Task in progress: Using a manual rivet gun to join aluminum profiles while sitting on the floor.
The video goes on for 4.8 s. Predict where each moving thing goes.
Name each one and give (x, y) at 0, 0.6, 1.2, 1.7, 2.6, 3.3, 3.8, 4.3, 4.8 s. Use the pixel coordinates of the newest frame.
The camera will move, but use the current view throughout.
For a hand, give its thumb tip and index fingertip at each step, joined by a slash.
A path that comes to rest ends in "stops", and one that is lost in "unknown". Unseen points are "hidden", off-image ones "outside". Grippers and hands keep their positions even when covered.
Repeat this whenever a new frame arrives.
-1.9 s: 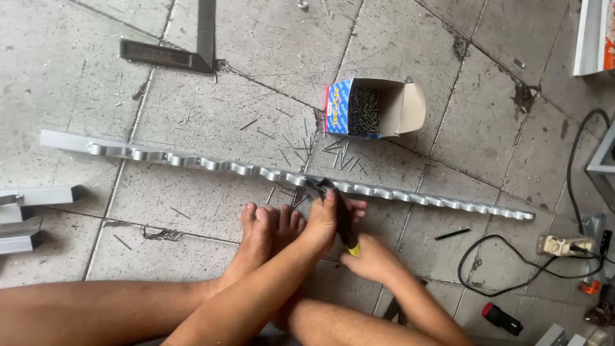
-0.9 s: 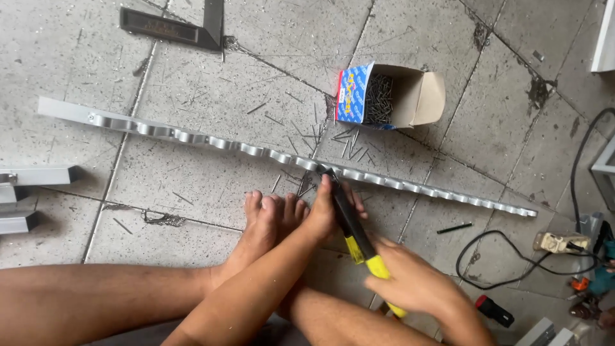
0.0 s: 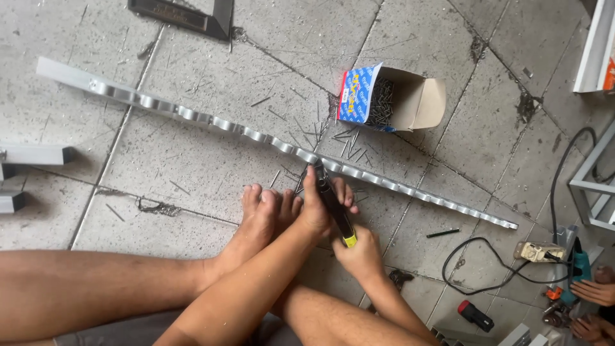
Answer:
black rivet gun with yellow handles: (335, 207) (351, 212) (346, 201) (341, 201) (401, 240) (376, 247) (378, 240) (380, 240) (379, 235)
long aluminum profile with wavy strip: (293, 151) (293, 151) (293, 151) (293, 151) (293, 151) (310, 167) (310, 165) (311, 168) (311, 163)
left hand: (304, 168)/(338, 201) (357, 161)/(361, 189) (332, 156)/(358, 186) (314, 161)/(343, 190) (410, 268)/(372, 244) (318, 170)/(314, 166) (322, 163)/(316, 163) (318, 175)/(323, 160) (320, 165)/(317, 163)
right hand: (335, 238)/(341, 241) (339, 248)/(344, 245) (340, 234)/(348, 239) (349, 248)/(358, 232) (407, 257)/(404, 271) (363, 250)/(377, 248) (375, 245)/(381, 246) (371, 244)/(376, 245) (379, 241)/(384, 242)

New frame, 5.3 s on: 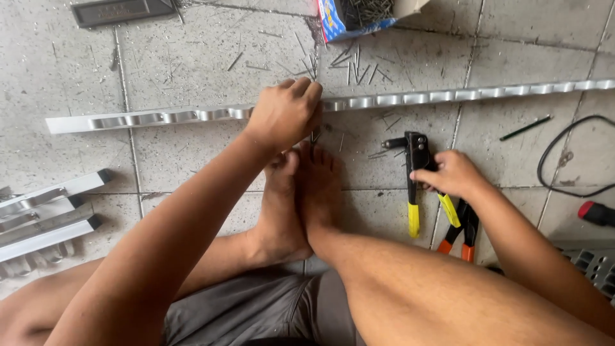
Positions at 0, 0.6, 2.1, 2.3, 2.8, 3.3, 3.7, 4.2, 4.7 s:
black rivet gun with yellow handles: (419, 173) (416, 169) (348, 187) (348, 187) (348, 187) (348, 187) (348, 187) (399, 184) (335, 160)
long aluminum profile with wavy strip: (300, 108) (302, 102) (311, 79) (306, 81) (305, 91) (297, 106) stops
left hand: (320, 104)/(309, 99) (321, 107)/(316, 103) (331, 80)/(328, 76) (329, 83)/(330, 80) (327, 92)/(318, 95) (325, 108)/(311, 109) (309, 104)/(317, 102) (319, 95)/(314, 106) (316, 95)/(310, 107)
right hand: (417, 178)/(433, 181) (413, 178)/(434, 171) (332, 94)/(343, 99) (333, 99)/(343, 104) (333, 104)/(325, 81) (327, 113)/(328, 102) (347, 118)/(336, 79) (398, 188)/(424, 163) (346, 150)/(356, 146)

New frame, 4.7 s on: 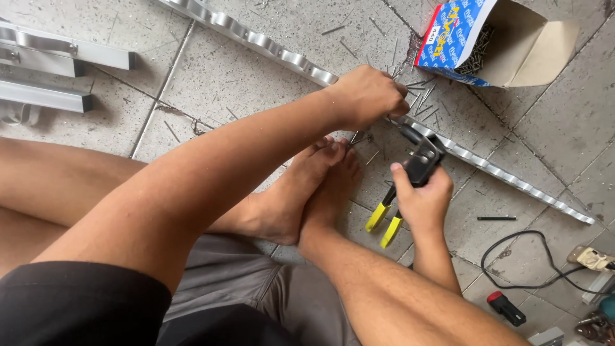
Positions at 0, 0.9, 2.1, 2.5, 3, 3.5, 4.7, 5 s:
black rivet gun with yellow handles: (411, 178) (413, 171) (406, 157) (409, 154) (404, 141) (403, 143) (387, 162) (409, 158)
long aluminum profile with wavy strip: (370, 103) (372, 98) (372, 91) (371, 89) (367, 88) (353, 82) stops
left hand: (392, 104)/(381, 113) (390, 97)/(383, 108) (392, 95)/(385, 104) (392, 89)/(387, 97) (384, 80)/(403, 75) (428, 161)/(385, 134) (372, 123)/(400, 151) (416, 123)/(410, 147)
right hand: (397, 168)/(407, 168) (398, 167)/(407, 171) (408, 146)/(418, 145) (409, 151)/(433, 159) (406, 138)/(428, 170) (403, 158)/(419, 151) (383, 205)/(394, 191) (427, 233)/(408, 216)

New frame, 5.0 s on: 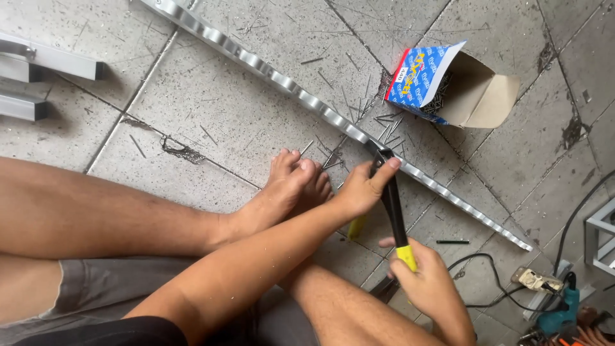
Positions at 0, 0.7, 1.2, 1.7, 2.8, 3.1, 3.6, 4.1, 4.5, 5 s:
black rivet gun with yellow handles: (388, 196) (403, 228) (370, 232) (372, 230) (497, 326) (464, 296) (481, 257) (401, 205) (400, 201) (390, 200)
long aluminum profile with wavy strip: (334, 118) (334, 118) (355, 128) (356, 132) (358, 135) (357, 131) (358, 136) (356, 136) (356, 134) (359, 132)
left hand: (394, 163)/(387, 183) (393, 226)/(383, 208) (376, 145)/(377, 145) (381, 145)/(374, 148) (383, 147)/(378, 145) (385, 142)/(380, 141) (382, 151)/(382, 151) (383, 143)/(374, 149) (377, 140)/(375, 147) (377, 140)/(378, 145)
right hand: (398, 265)/(382, 247) (375, 242)/(370, 254) (354, 239)/(344, 240) (362, 233)/(352, 244) (472, 339)/(481, 305) (476, 339)/(486, 302) (486, 265)/(489, 257) (393, 203)/(400, 222) (391, 200)/(400, 221) (384, 212)/(402, 213)

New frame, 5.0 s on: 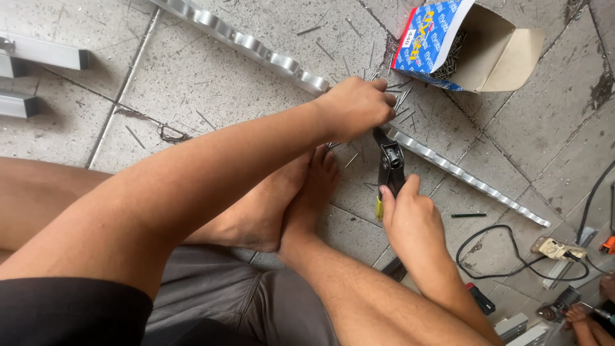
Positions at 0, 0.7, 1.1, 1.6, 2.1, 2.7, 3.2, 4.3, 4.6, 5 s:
black rivet gun with yellow handles: (390, 176) (392, 176) (378, 179) (379, 176) (384, 183) (383, 187) (372, 175) (374, 185) (368, 180) (385, 176)
long aluminum profile with wavy strip: (351, 106) (339, 100) stops
left hand: (373, 112)/(374, 118) (408, 185)/(374, 152) (395, 143)/(395, 165) (384, 128)/(390, 162) (399, 130)/(395, 157) (382, 132)/(388, 157) (356, 121)/(380, 166) (349, 116)/(381, 152) (341, 117)/(377, 160) (375, 118)/(394, 138)
right hand: (383, 190)/(404, 189) (379, 181)/(407, 177) (355, 207)/(391, 181) (359, 204)/(364, 214) (363, 230)/(367, 226) (392, 265)/(380, 239) (366, 210)/(373, 208) (372, 255)/(398, 205) (351, 217)/(372, 203) (363, 214)/(369, 215)

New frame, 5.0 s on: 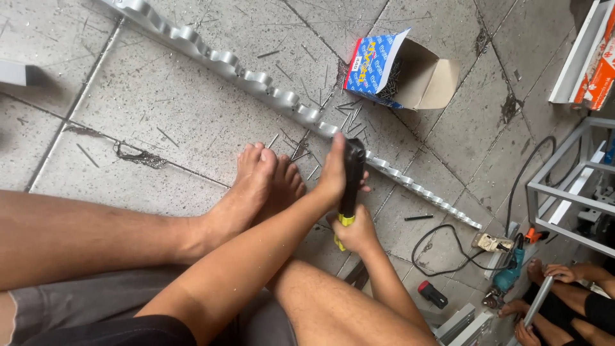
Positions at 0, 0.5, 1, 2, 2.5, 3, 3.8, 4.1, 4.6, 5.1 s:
black rivet gun with yellow handles: (351, 185) (356, 190) (355, 191) (364, 194) (421, 190) (357, 216) (348, 229) (350, 222) (349, 230) (353, 211)
small metal rivet: hidden hidden hidden hidden hidden hidden hidden (424, 101) (359, 182) hidden
left hand: (338, 131)/(356, 149) (371, 151)/(371, 172) (366, 161)/(364, 173) (394, 182)/(377, 184) (444, 231)/(434, 188) (368, 235)/(328, 206) (344, 244)/(325, 214) (343, 245)/(329, 216) (332, 248)/(331, 221) (357, 245)/(335, 206)
right hand: (333, 221)/(339, 223) (340, 231)/(347, 230) (337, 232)/(328, 218) (340, 233)/(339, 232) (464, 287)/(459, 245) (383, 84)/(379, 65) (414, 91)/(414, 81) (429, 104)/(430, 101) (364, 183)/(348, 155) (377, 215)/(356, 151)

